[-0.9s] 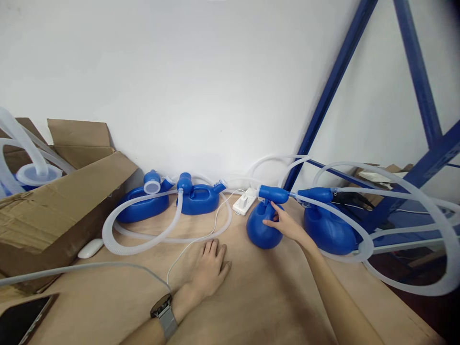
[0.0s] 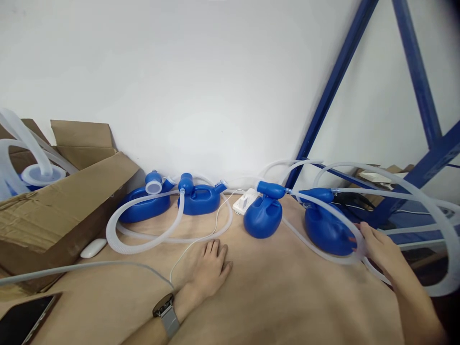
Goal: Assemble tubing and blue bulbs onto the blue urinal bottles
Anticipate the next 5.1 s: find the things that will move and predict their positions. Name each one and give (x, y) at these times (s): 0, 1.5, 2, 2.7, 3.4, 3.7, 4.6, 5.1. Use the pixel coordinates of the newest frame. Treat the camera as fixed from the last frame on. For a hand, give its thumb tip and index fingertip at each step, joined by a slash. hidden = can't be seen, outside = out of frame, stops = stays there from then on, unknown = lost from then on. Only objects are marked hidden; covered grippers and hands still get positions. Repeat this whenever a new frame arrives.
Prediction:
blue urinal bottle: (330, 230) (339, 234) (246, 272) (245, 273) (257, 270) stops
blue bulb with handle: (317, 196) (340, 177) (232, 226) (235, 226) (218, 249) (215, 239) (217, 227) (260, 215)
long translucent tube: (452, 240) (430, 137) (358, 260) (356, 257) (374, 266) (372, 264) (369, 267) (369, 274)
translucent cap with strap: hidden (299, 192) (210, 236) (213, 234) (198, 266) (193, 252) (196, 238) (197, 231)
left hand: (230, 260)/(226, 246) (229, 261)/(226, 246) (213, 248)/(205, 226) (225, 238)/(218, 216) (212, 264)/(206, 241) (210, 252)/(200, 226) (198, 205)/(206, 214) (196, 209)/(201, 222)

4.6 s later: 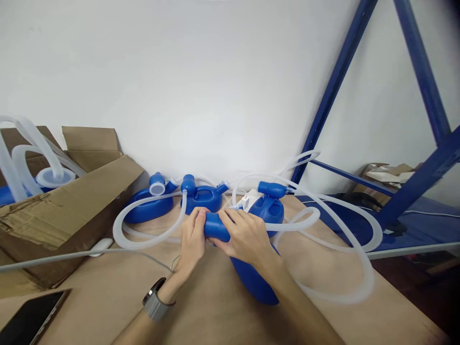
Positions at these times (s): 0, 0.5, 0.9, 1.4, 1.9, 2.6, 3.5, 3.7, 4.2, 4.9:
blue bulb with handle: (217, 226) (257, 213) (238, 222) (225, 226) (230, 237) (266, 203) (208, 215) (207, 215) (208, 214) (205, 212)
long translucent tube: (366, 265) (362, 270) (363, 273) (365, 273) (374, 272) (366, 268) (378, 263) (374, 261) stops
translucent cap with strap: (193, 235) (195, 229) (203, 253) (196, 261) stops
white plastic ring: hidden (239, 208) (223, 221) (212, 224) (214, 236) hidden (206, 257) stops
left hand: (198, 205)/(207, 214) (197, 209)/(202, 222) (211, 261)/(209, 253) (218, 231)/(212, 233) (221, 247)/(206, 250) (212, 260)/(208, 264) (197, 209)/(193, 205) (198, 210)/(194, 205) (203, 211)/(194, 206) (197, 209)/(191, 205)
right hand: (212, 233)/(219, 214) (244, 223)/(250, 198) (233, 234)/(235, 212) (220, 237)/(223, 217) (229, 254)/(225, 228) (255, 213)/(261, 190) (239, 203)/(232, 223) (241, 200)/(238, 222) (235, 204)/(243, 219) (244, 200)/(243, 211)

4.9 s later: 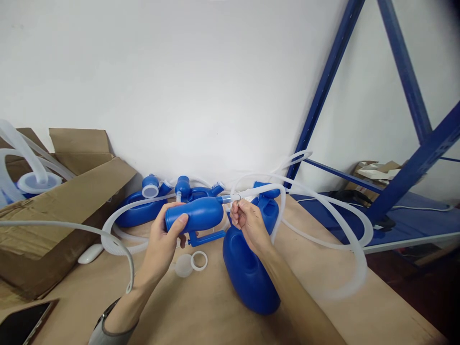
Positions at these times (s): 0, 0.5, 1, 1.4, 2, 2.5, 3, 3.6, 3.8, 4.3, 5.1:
blue urinal bottle: (251, 272) (251, 272) (251, 272) (251, 272) (251, 272) (251, 272) (251, 272) (251, 269) (253, 268) (256, 267) (263, 267)
blue bulb with handle: (197, 215) (223, 240) (231, 245) (237, 239) (225, 266) (201, 272) (210, 268) (217, 266) stops
long translucent tube: (359, 259) (362, 259) (367, 264) (364, 260) (356, 257) (304, 295) (311, 296) (331, 254) stops
left hand: (189, 212)/(183, 208) (214, 243)/(206, 227) (216, 233)/(210, 244) (218, 254)/(229, 247) (211, 244)/(210, 255) (200, 250)/(196, 254) (213, 247)/(211, 242) (240, 216)/(241, 219) (241, 214)/(241, 218) (240, 210)/(240, 211) (226, 203)/(231, 206)
right hand: (237, 201)/(236, 213) (274, 193)/(273, 217) (273, 194)/(279, 218) (281, 194)/(295, 219) (318, 192)/(326, 207) (323, 223)/(321, 236) (324, 244)/(326, 243) (241, 235)/(245, 211) (239, 236)/(242, 211) (242, 239)/(243, 212) (247, 247)/(240, 212)

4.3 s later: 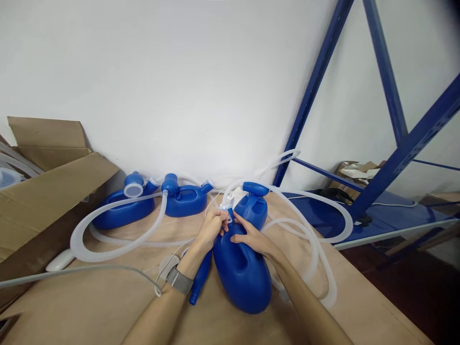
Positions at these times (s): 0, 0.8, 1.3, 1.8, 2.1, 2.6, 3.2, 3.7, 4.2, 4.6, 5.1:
blue urinal bottle: (242, 269) (248, 270) (249, 270) (249, 271) (245, 277) (253, 280) (264, 273) (264, 272) (261, 271) (263, 266) (265, 263)
long translucent tube: (316, 253) (316, 253) (316, 253) (318, 248) (316, 249) (317, 247) (323, 236) (317, 225) stops
white plastic ring: hidden hidden hidden hidden hidden (218, 224) (225, 238) (227, 239) (225, 243) (218, 246) (173, 250)
left hand: (230, 209)/(230, 209) (216, 202)/(221, 204) (217, 201)/(222, 203) (227, 229)/(221, 219) (225, 221)/(228, 209) (212, 211)/(218, 207) (200, 222)/(205, 209) (231, 250)/(218, 252) (226, 257)/(212, 256) (221, 256)/(201, 256) (179, 254)/(172, 267)
right hand: (231, 238)/(233, 210) (235, 246)/(230, 211) (236, 246)/(230, 211) (230, 245)/(228, 210) (221, 240)/(222, 212) (222, 252)/(216, 216) (245, 266)/(226, 227) (220, 262)/(224, 245) (223, 265)/(222, 247) (225, 268)/(223, 248) (226, 264)/(220, 224)

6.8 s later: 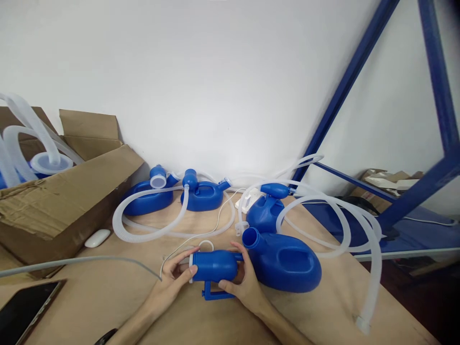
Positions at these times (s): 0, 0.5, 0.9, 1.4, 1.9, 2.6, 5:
blue bulb with handle: (215, 266) (216, 276) (229, 271) (225, 269) (193, 277) (205, 276) (212, 283)
white plastic ring: (206, 246) (206, 246) (206, 247) (206, 248) (207, 248) (248, 286) (247, 242)
white plastic ring: (191, 267) (191, 274) (207, 270) (189, 267) (173, 264) hidden (183, 297)
left hand: (196, 263)/(200, 248) (197, 259)/(204, 255) (208, 236)/(227, 247) (212, 252)/(213, 234) (189, 257)/(191, 254) (193, 252)/(196, 248) (269, 241)/(260, 238)
right hand: (220, 283)/(228, 246) (218, 295)/(224, 262) (224, 285)/(232, 260) (224, 275)/(224, 250) (214, 256)/(205, 253) (243, 293)/(240, 276) (268, 262)/(274, 241)

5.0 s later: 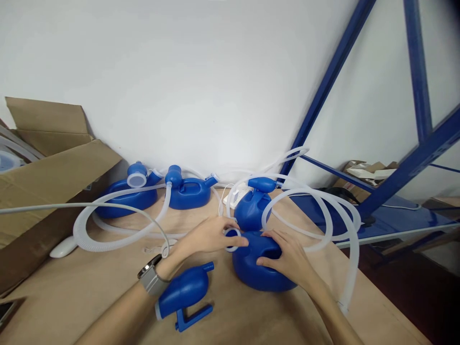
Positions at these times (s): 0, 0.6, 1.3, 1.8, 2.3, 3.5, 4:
blue bulb with handle: (185, 290) (185, 290) (185, 290) (185, 288) (199, 272) (213, 267) (210, 269)
translucent cap with strap: (171, 253) (171, 253) (172, 254) (172, 254) (182, 258) (195, 256) (190, 264)
white plastic ring: (231, 240) (226, 248) (233, 231) stops
white plastic ring: (159, 310) (159, 310) (159, 310) (162, 295) (182, 266) hidden hidden
left hand: (252, 238)/(245, 235) (230, 209)/(250, 221) unknown
right hand: (253, 258)/(260, 236) (246, 265)/(253, 240) (258, 254)/(255, 247) (196, 333)/(189, 267) (213, 312)/(208, 249) (221, 312)/(212, 245) (220, 305)/(211, 247)

